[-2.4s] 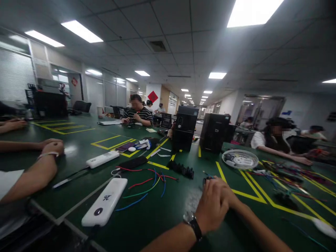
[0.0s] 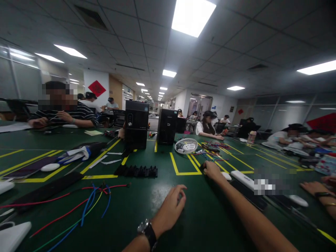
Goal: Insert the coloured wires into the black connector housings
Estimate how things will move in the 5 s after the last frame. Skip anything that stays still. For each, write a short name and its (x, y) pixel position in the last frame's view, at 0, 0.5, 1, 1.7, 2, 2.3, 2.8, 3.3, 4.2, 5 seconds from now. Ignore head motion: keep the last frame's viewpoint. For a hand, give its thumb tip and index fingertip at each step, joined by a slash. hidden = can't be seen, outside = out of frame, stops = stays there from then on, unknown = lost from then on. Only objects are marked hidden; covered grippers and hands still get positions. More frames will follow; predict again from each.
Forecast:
black connector housing: hidden (172, 186) (176, 189) (170, 187) (171, 187) (171, 188) (172, 188) (176, 192) (182, 193) (172, 191)
short blue wire: (224, 189) (224, 189) (219, 184) (175, 181) (173, 186) (173, 187) (172, 187) (175, 194) (180, 193) (171, 195)
left hand: (186, 197)/(188, 189) (164, 178)/(161, 177) (172, 182)/(172, 184) (163, 176)/(166, 176) (164, 177)/(169, 178) (165, 177)/(170, 179) (167, 178)/(172, 179) (171, 184)/(173, 177) (175, 189)/(175, 178) (165, 178)/(167, 178)

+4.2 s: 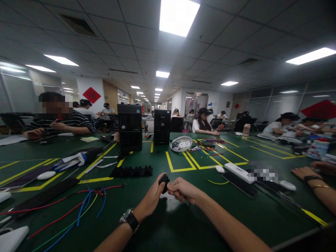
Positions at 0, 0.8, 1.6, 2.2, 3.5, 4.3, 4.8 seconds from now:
black connector housing: (164, 183) (156, 181) (154, 182) (153, 179) (152, 175) (143, 175) (158, 189)
short blue wire: (168, 185) (160, 189) (157, 186) (161, 184) (163, 182) (154, 191) (156, 182)
left hand: (165, 183)/(166, 173) (156, 174)/(159, 174) (151, 172)/(156, 175) (149, 171)/(151, 168) (151, 169)/(151, 165) (142, 169)/(141, 168) (155, 172)/(158, 177)
right hand: (167, 185)/(172, 193) (162, 188)/(162, 197) (157, 190)/(156, 194) (162, 181)/(160, 191) (163, 182)/(159, 190) (158, 190)/(156, 200) (159, 197)/(157, 182)

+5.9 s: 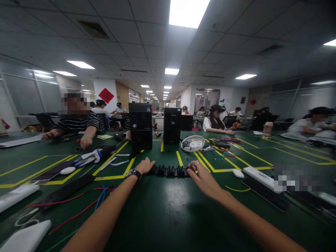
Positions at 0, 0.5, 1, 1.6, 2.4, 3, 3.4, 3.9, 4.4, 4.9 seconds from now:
row of black connector housings: (171, 172) (214, 173) stops
bunch of coloured wires: (97, 201) (97, 201) (92, 211) (76, 224) (145, 214) (270, 218) (266, 207) (259, 204) (254, 197) (251, 197)
black connector housing: hidden hidden hidden hidden hidden (195, 175) (191, 173) (183, 188) (175, 191) (169, 184)
left hand: (155, 161)/(150, 163) (188, 163)/(183, 166) (102, 185)/(97, 181) (94, 199)/(93, 201) (137, 201)/(136, 199) (225, 211)/(228, 217) (192, 175)/(189, 167) (186, 194)/(180, 181) (184, 196)/(175, 183) (177, 190)/(169, 175)
right hand: (190, 168)/(190, 169) (204, 197)/(208, 210) (134, 186)/(133, 190) (101, 201)/(119, 183) (140, 179)/(145, 171) (230, 184)/(229, 185) (238, 188)/(233, 188) (233, 180)/(230, 182) (226, 183)/(224, 184) (226, 136)/(222, 135)

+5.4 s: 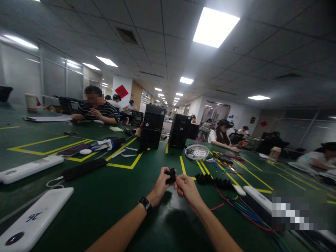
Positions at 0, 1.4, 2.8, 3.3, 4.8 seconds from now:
black connector housing: (171, 176) (175, 178) (180, 179) (180, 183) (167, 182)
long red wire: (211, 209) (211, 215) (216, 222) (223, 221) (202, 213)
left hand: (171, 178)/(169, 173) (174, 182)/(171, 174) (181, 182)/(182, 179) (180, 182)/(181, 178) (165, 173)/(164, 171)
right hand: (176, 178)/(178, 183) (178, 183)/(179, 187) (178, 186)/(180, 190) (179, 188)/(182, 192) (172, 192)/(170, 197)

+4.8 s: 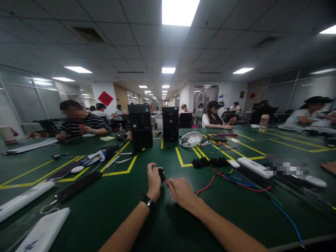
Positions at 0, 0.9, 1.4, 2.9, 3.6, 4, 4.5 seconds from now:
black connector housing: (161, 175) (160, 176) (159, 174) (141, 169) (138, 165) stops
long red wire: (198, 193) (196, 193) (192, 195) (196, 191) (168, 176) (119, 191) (96, 205)
left hand: (158, 167)/(157, 166) (157, 170)/(154, 166) (156, 168)/(153, 163) (143, 170)/(142, 165) (138, 161)/(141, 154) (130, 141)/(131, 135) (177, 163)/(175, 155)
right hand: (167, 182)/(167, 187) (164, 187)/(163, 188) (164, 188)/(163, 189) (167, 190)/(163, 189) (167, 173)/(168, 181) (122, 172)/(115, 177) (184, 176)/(181, 177)

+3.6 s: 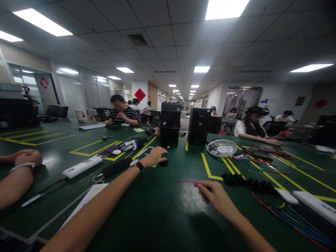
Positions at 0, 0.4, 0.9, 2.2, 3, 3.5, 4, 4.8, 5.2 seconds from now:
long red wire: (193, 183) (145, 182) (126, 188) stops
black connector housing: (227, 178) (227, 178) (227, 178) (187, 180) (183, 173) stops
red wire: hidden hidden (301, 228) (208, 183) (203, 193) (201, 194) (201, 196) (203, 196) (198, 203)
left hand: (167, 159)/(169, 153) (165, 140)/(167, 134) (207, 173)/(205, 163) (190, 172)/(190, 170) (182, 168)/(181, 167) (182, 169)/(180, 166) (181, 168)/(180, 167) (189, 173)/(183, 165) (187, 171)/(182, 162)
right hand: (198, 183)/(196, 191) (152, 167)/(145, 169) (215, 192)/(211, 190) (210, 184)/(208, 186) (205, 195)/(205, 198) (204, 198)/(203, 201) (204, 199)/(203, 203) (205, 198)/(204, 202) (199, 204)/(197, 206)

